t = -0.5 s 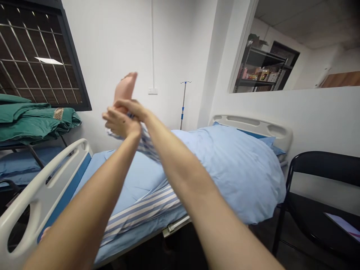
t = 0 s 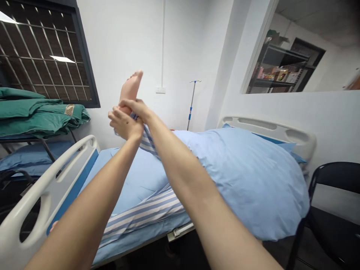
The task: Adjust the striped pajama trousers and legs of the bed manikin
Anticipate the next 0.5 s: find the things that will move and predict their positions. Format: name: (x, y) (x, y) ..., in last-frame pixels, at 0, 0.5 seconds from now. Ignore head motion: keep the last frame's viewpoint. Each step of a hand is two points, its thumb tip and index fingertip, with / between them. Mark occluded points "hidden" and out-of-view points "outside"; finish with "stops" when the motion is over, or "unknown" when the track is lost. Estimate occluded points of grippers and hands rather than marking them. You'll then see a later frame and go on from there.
manikin leg in striped pajamas: (145, 140) (132, 177)
right hand: (124, 101)/(124, 108) (78, 184)/(86, 175)

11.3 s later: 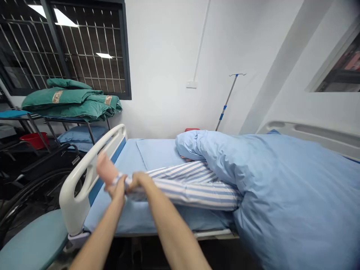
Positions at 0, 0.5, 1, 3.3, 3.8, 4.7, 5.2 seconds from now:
manikin leg in striped pajamas: (177, 172) (177, 172) (177, 172) (160, 174) (162, 159) (180, 151) (167, 162)
manikin leg in striped pajamas: (174, 192) (172, 202) (227, 148) (165, 206) stops
left hand: (128, 175)/(114, 181) (122, 189)/(111, 195) (230, 82)/(196, 67) (132, 180)/(135, 176) (132, 166)/(134, 164) (158, 168)/(157, 165) (135, 170)/(138, 164)
right hand: (128, 195)/(133, 184) (130, 209)/(130, 198) unknown

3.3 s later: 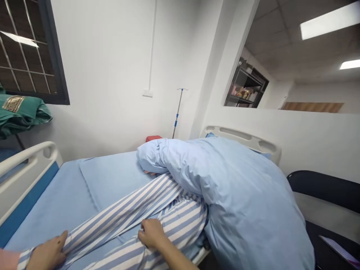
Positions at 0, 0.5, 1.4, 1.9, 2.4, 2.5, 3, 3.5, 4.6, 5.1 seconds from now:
manikin leg in striped pajamas: (115, 218) (112, 202) (139, 177) (117, 210) (135, 181) (143, 181) (134, 185) (122, 213) (127, 183) (116, 194)
left hand: (63, 245)/(72, 230) (57, 224)/(63, 217) (112, 208)/(110, 201) (53, 244)/(67, 220) (105, 216)/(105, 202) (119, 215)/(117, 202) (94, 223)/(95, 204) (56, 253)/(71, 224) (88, 218)/(90, 199) (60, 221)/(68, 204)
right hand: (141, 230)/(142, 228) (116, 210)/(117, 211) (146, 178)/(149, 175) (121, 211)/(119, 211) (146, 182)/(145, 180) (153, 178)/(152, 175) (140, 188)/(141, 185) (123, 218)/(122, 216) (138, 185)/(138, 183) (120, 200)/(120, 201)

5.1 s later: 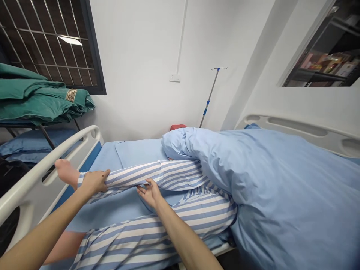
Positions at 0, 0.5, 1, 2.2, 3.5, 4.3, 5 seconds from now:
manikin leg in striped pajamas: (143, 174) (142, 178) (143, 185) (146, 206) stops
manikin leg in striped pajamas: (149, 238) (149, 238) (149, 238) (144, 233) (177, 225) (160, 241) (166, 245)
left hand: (105, 185)/(109, 175) (105, 190)/(109, 181) (102, 197)/(107, 188) (85, 249)/(99, 228) (134, 264)/(133, 245) outside/(94, 238) outside/(97, 242)
right hand: (147, 180)/(146, 181) (143, 186)/(143, 186) (141, 202)/(142, 196) outside outside/(193, 245) outside/(173, 263) outside/(176, 267)

